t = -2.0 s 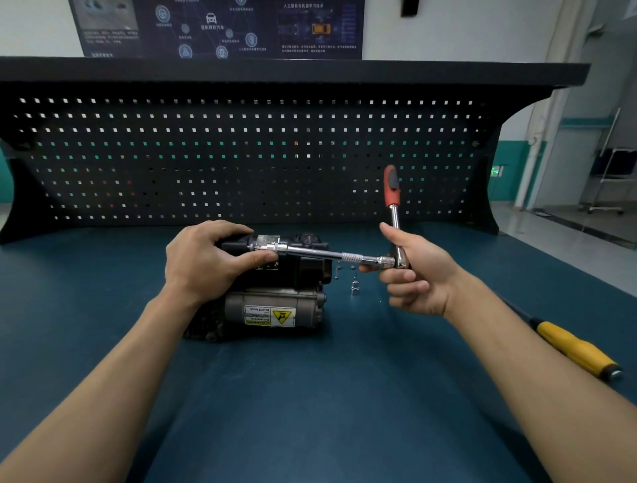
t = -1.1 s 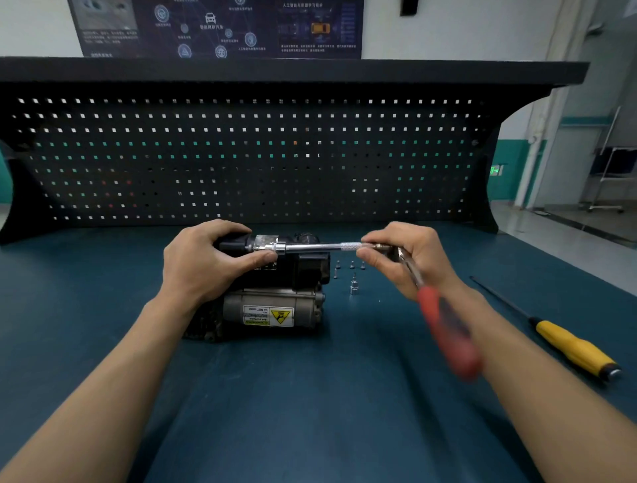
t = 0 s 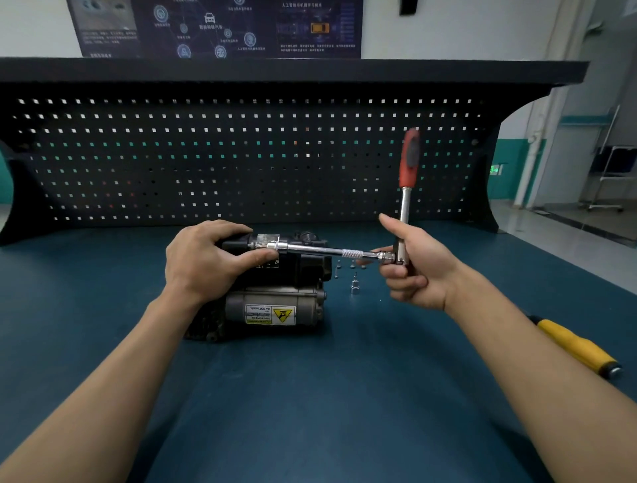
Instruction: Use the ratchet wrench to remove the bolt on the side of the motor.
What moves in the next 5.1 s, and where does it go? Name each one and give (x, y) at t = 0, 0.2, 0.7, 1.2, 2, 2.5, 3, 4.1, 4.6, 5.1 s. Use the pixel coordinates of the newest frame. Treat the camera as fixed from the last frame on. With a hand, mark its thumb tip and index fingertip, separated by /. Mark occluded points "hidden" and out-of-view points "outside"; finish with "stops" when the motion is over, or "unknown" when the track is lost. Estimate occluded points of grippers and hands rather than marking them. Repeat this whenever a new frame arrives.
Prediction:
right hand: (377, 216)/(376, 264) (378, 219)/(365, 264) (364, 250)/(369, 255) (362, 254)/(363, 239) (374, 223)/(372, 274) (380, 226)/(379, 267) (363, 253)/(370, 261) (377, 220)/(358, 277) (376, 225)/(368, 272) (363, 253)/(376, 265)

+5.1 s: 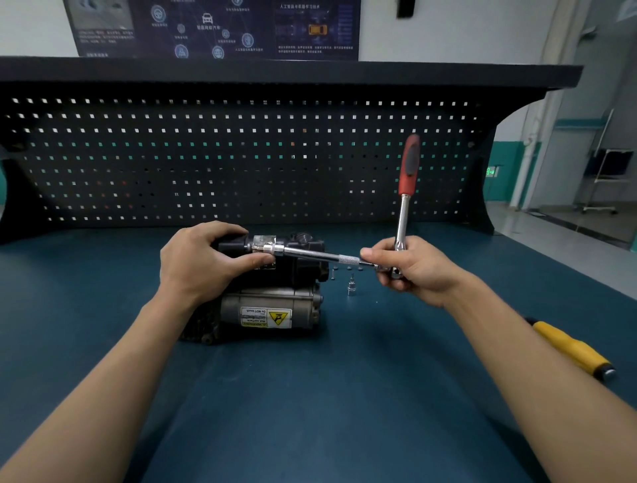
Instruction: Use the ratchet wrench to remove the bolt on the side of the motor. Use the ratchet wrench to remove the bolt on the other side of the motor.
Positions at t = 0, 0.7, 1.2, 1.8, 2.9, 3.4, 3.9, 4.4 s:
red-handled ratchet wrench with extension bar: (398, 259) (400, 243) (408, 247) (415, 252) (443, 268) (447, 274) (441, 276) (440, 276)
black cylindrical housing with worn label: (274, 259) (272, 262) (275, 262) (288, 266) (321, 211) (285, 215) (275, 249) (277, 250)
left hand: (271, 254)/(248, 232) (254, 255)/(253, 242) (250, 255)/(254, 246) (264, 259)/(267, 250) (295, 195)/(295, 193) (275, 201)/(273, 203) (259, 237)/(257, 237) (270, 243)/(268, 241)
right hand: (360, 255)/(372, 267) (364, 233)/(365, 240) (381, 219)/(381, 239) (387, 223)/(389, 247) (418, 244)/(420, 262) (429, 250)/(431, 265) (422, 252)/(426, 267) (420, 252)/(425, 267)

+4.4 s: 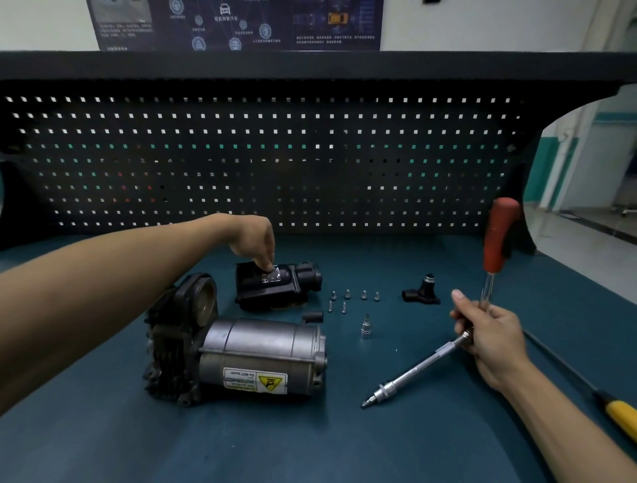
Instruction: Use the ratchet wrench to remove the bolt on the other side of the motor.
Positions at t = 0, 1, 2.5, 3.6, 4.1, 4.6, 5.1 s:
red-handled ratchet wrench with extension bar: (478, 324) (476, 322) (473, 324) (492, 338) (494, 336) (495, 337) (488, 340)
silver compressor motor with yellow warning label: (236, 354) (236, 354) (236, 354) (230, 342) stops
black cylindrical housing with worn label: (277, 284) (259, 289) (257, 294) stops
long metal bolt: (276, 271) (254, 285) (352, 333) stops
left hand: (271, 268)/(269, 265) (257, 274)/(252, 268) (344, 282)/(337, 288) (337, 385)/(325, 343) (337, 361)/(330, 346) stops
right hand: (453, 290)/(459, 311) (447, 288)/(452, 314) (445, 289)/(452, 315) (473, 304)/(469, 327) (473, 305)/(470, 324) (476, 308)/(474, 327) (465, 310)/(468, 332)

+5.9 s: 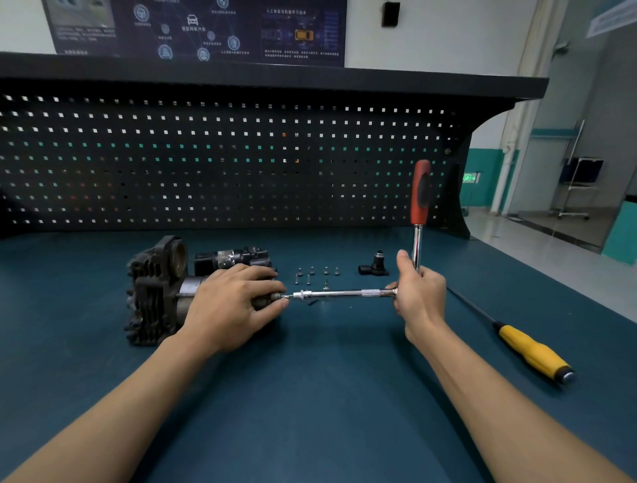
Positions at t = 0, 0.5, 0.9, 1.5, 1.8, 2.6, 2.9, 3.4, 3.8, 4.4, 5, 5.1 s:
red-handled ratchet wrench with extension bar: (413, 283) (407, 285) (398, 291) (393, 302) (400, 292) (404, 290) (401, 294) (397, 310) (401, 289) (401, 286) (397, 305) (396, 307)
left hand: (286, 299)/(284, 293) (280, 298)/(282, 291) (278, 297)/(281, 292) (281, 320)/(257, 267) (279, 313)/(255, 267) (300, 305)/(300, 293) (297, 305)/(296, 297) (298, 308)/(300, 298) (290, 305)/(289, 291) (294, 302)/(289, 297) stops
right hand: (402, 251)/(407, 282) (387, 256)/(385, 286) (384, 268)/(383, 293) (362, 291)/(377, 303) (367, 273)/(394, 293) (369, 263)/(379, 292) (376, 263)/(379, 288) (368, 284)/(377, 303) (363, 274)/(372, 292) (364, 270)/(371, 288) (370, 281)/(376, 312) (368, 284)/(374, 312)

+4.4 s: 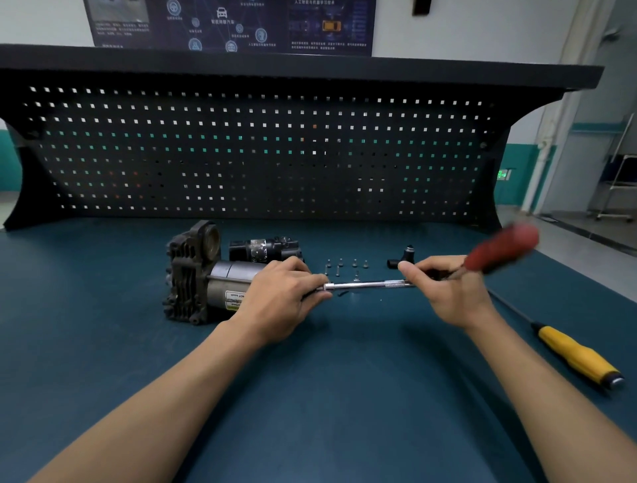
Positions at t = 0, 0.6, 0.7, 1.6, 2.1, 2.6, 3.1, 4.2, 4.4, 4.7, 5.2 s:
red-handled ratchet wrench with extension bar: (438, 280) (431, 299) (430, 302) (439, 294) (432, 306) (435, 312) (436, 313) (439, 299) (438, 299) (440, 305) (439, 307)
right hand: (399, 263)/(406, 281) (403, 274)/(409, 305) (401, 277)/(407, 305) (405, 296)/(404, 285) (391, 310)/(400, 307) (402, 279)/(395, 309) (399, 292)/(409, 308) (396, 296)/(398, 298) (396, 288)/(401, 305) (419, 261)/(400, 304) (411, 279)/(414, 309)

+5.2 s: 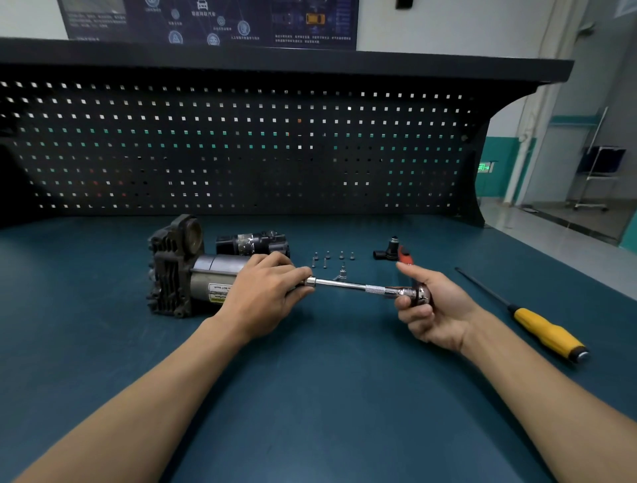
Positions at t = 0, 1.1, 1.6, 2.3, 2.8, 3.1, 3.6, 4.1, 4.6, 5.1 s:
right hand: (394, 267)/(397, 296) (385, 290)/(383, 275) (379, 295)/(383, 295) (388, 272)/(392, 302) (376, 301)/(382, 293) (380, 294)/(380, 274) (392, 259)/(383, 287) (403, 260)/(393, 287) (386, 290)/(385, 292) (387, 292)/(383, 277)

